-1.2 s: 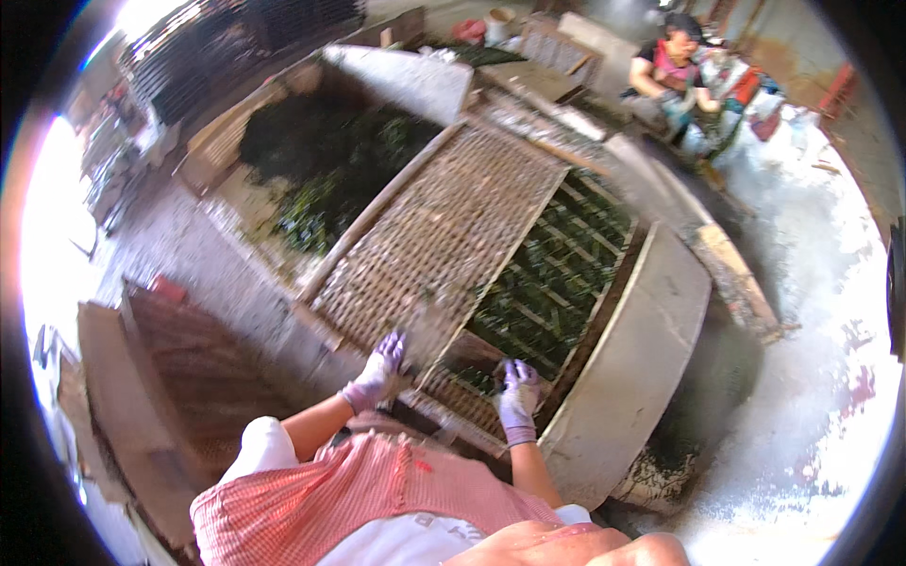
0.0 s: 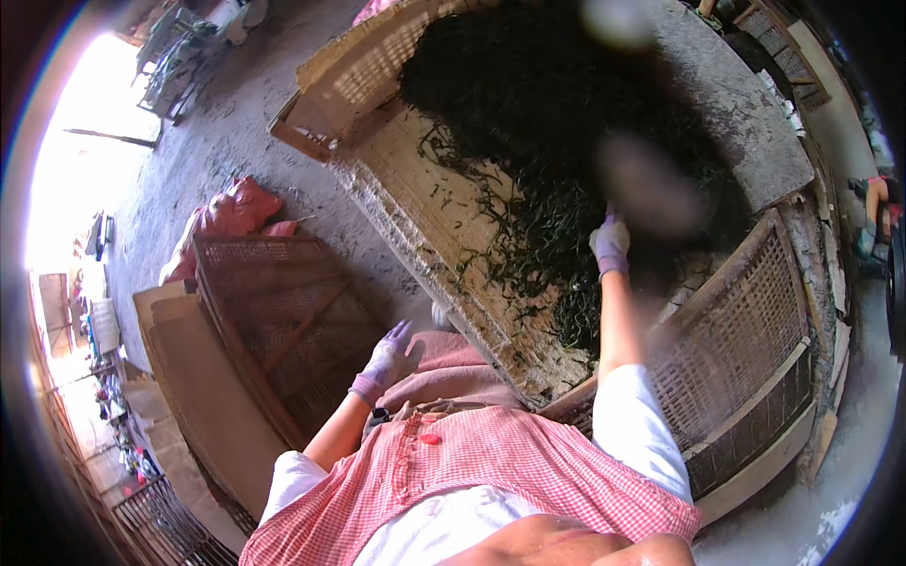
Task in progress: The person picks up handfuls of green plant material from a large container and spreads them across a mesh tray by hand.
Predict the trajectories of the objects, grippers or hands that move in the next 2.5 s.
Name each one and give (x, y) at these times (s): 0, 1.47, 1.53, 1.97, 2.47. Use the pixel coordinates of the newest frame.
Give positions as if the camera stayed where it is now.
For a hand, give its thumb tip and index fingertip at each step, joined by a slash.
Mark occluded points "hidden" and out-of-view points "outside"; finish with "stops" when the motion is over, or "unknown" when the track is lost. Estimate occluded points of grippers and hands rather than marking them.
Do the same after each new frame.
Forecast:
large bunch of green seaweed strips: hidden (732, 260) (673, 242) (623, 201) (590, 159)
left hand: (420, 343)/(418, 322) (630, 388)/(691, 328) (635, 377)/(674, 336) (547, 195)/(606, 192) (589, 103)/(645, 120)
right hand: (597, 233)/(607, 204) (751, 281)/(753, 242) (718, 252)/(719, 220) (573, 268)/(590, 241) (682, 260)/(665, 241)

